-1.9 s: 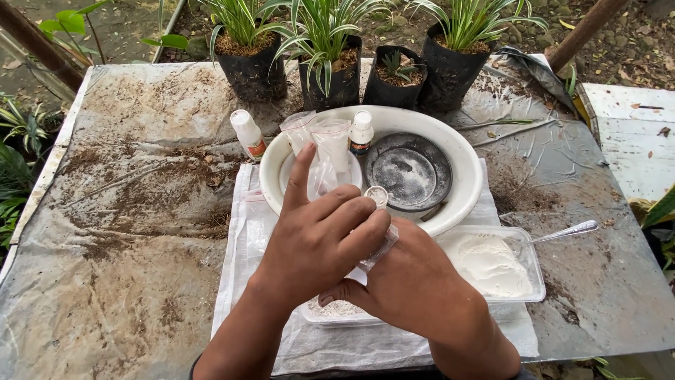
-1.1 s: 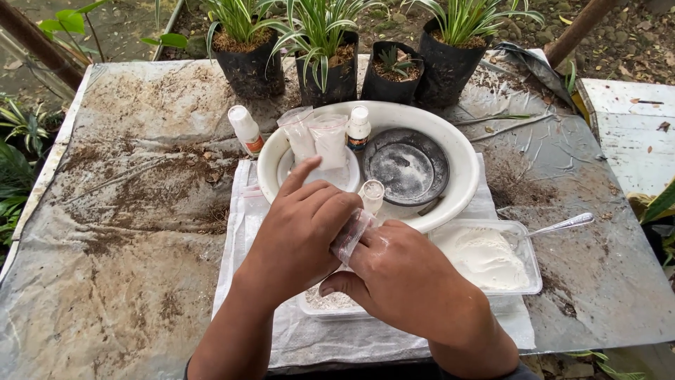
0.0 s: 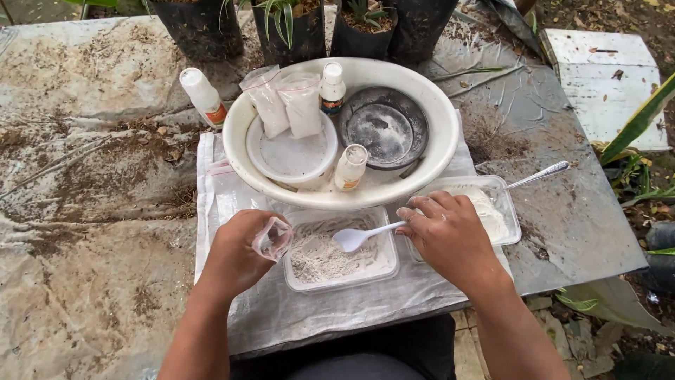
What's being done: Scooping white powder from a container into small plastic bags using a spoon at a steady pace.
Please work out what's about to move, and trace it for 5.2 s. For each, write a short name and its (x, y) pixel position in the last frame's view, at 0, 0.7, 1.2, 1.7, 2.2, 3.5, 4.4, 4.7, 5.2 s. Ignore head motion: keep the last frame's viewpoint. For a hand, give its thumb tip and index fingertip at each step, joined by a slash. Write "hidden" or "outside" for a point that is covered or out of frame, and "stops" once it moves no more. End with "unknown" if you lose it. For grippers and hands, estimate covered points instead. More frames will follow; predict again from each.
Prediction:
small clear zip bag: (272, 239) (279, 242) (278, 243) (276, 243) (262, 240) (251, 238) (242, 238) stops
white plastic spoon: (366, 234) (371, 243) (409, 234) (433, 234) (444, 231) (445, 184) hidden hidden (448, 195)
left hand: (288, 241)/(285, 222) (289, 249)/(291, 225) (289, 249)/(292, 227) (287, 250)/(288, 230) (284, 241)/(281, 228) (279, 237)/(278, 225) (267, 238)/(268, 227) stops
right hand: (398, 226)/(402, 215) (383, 248)/(380, 243) (431, 243)/(416, 242) (384, 232)/(392, 218) (407, 213)/(404, 207) (433, 184)/(418, 170) (390, 211)/(384, 218) (395, 215)/(380, 218) (393, 216)/(396, 223)

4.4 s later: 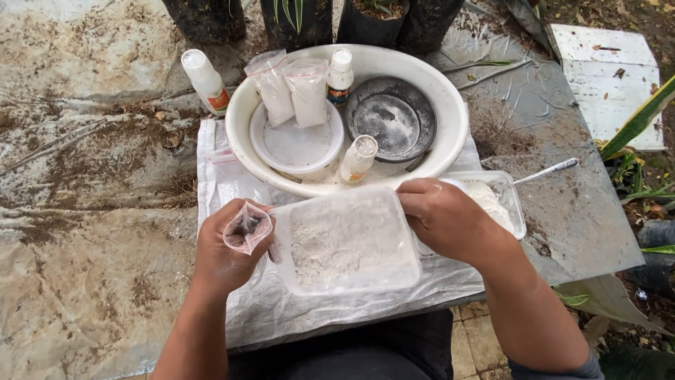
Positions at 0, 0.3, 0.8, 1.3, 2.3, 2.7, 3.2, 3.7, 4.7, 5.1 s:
small clear zip bag: (248, 228) (249, 228) (248, 227) (249, 227) (279, 221) (268, 218) (284, 226) stops
white plastic spoon: hidden hidden (458, 189) (458, 193) (385, 233) (367, 230) (348, 231) (363, 224) (362, 233) (338, 242)
left hand: (273, 229)/(274, 218) (275, 229)/(276, 221) (273, 230)/(275, 219) (272, 231)/(275, 220) (296, 226)/(291, 227) (291, 224)/(281, 221) (296, 229)/(294, 212) (301, 228)/(289, 205) (301, 228)/(287, 201) (305, 231)/(293, 208)
right hand: (398, 204)/(392, 211) (403, 208)/(387, 211) (402, 209)/(404, 216) (402, 211)/(400, 221) (393, 234)/(399, 219) (388, 221)/(379, 223) (367, 217)/(359, 224) (402, 201)/(387, 206) (399, 229)/(387, 231) (361, 236)/(355, 240)

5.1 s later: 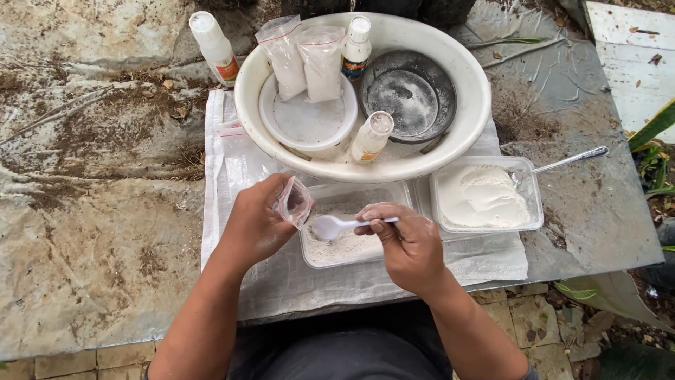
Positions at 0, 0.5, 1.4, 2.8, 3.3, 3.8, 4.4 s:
white plastic spoon: (348, 224) (345, 218) (314, 217) (374, 205) (374, 209) (339, 243) (361, 218)
right hand: (372, 219)/(365, 222) (365, 214)/(357, 218) (332, 237)/(322, 231) (430, 200)/(413, 200) (415, 213)/(404, 215) (361, 267)/(352, 266) (376, 242)/(370, 237)

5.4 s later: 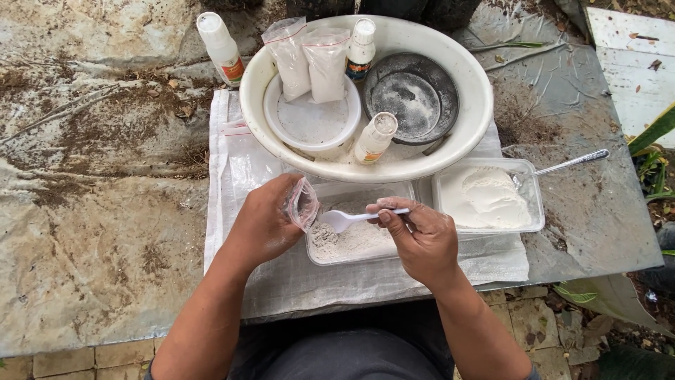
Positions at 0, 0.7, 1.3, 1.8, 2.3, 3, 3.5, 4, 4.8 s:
white plastic spoon: (359, 217) (354, 198) (366, 215) (372, 213) (321, 214) (349, 217) (379, 209) (330, 215) (366, 211)
right hand: (381, 211)/(377, 205) (380, 203)/(379, 200) (388, 214)/(386, 213) (402, 200)/(396, 199) (330, 239)/(330, 235) (367, 210)/(363, 212) (422, 193)/(412, 194) (345, 232)/(341, 229) (390, 211)/(388, 211)

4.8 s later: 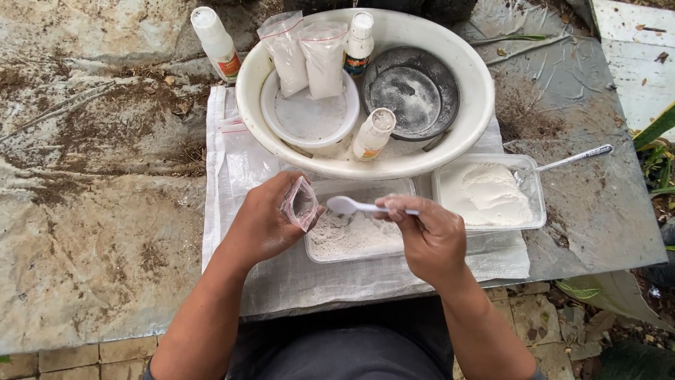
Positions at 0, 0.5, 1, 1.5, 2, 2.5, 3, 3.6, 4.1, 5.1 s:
white plastic spoon: (365, 207) (359, 217) (380, 216) (390, 222) (401, 220) (408, 216) (399, 207) (391, 222) (391, 220) (365, 215)
right hand: (389, 207)/(386, 208) (378, 215)/(374, 217) (404, 215)/(399, 217) (413, 215)/(407, 217) (423, 212)/(418, 215) (410, 211)/(406, 207) (387, 207)/(379, 192) (401, 203)/(406, 184) (405, 212)/(409, 206) (373, 216)/(378, 216)

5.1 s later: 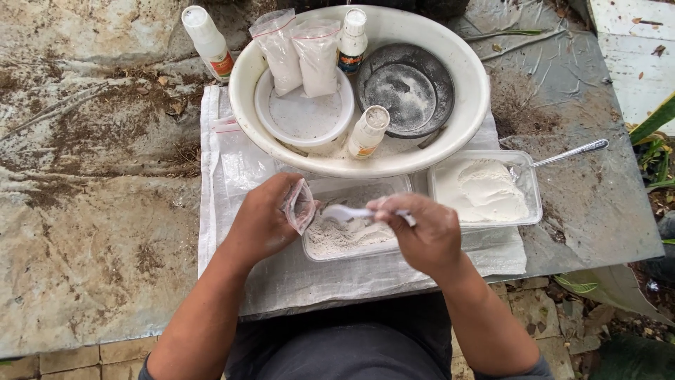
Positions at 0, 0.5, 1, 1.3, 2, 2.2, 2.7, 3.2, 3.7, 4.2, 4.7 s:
white plastic spoon: (361, 213) (346, 213) (334, 215) (338, 220) (342, 220) (346, 221) (344, 238) (352, 231) (376, 215) (378, 220) (380, 230)
right hand: (368, 215)/(373, 214) (361, 232)/(355, 231) (348, 239)/(343, 233) (352, 250)/(345, 243) (350, 255)/(346, 248) (356, 256)/(349, 248) (353, 272)/(345, 263) (365, 260)/(359, 250) (390, 241)/(386, 230) (396, 247)/(402, 229) (399, 254)/(396, 241)

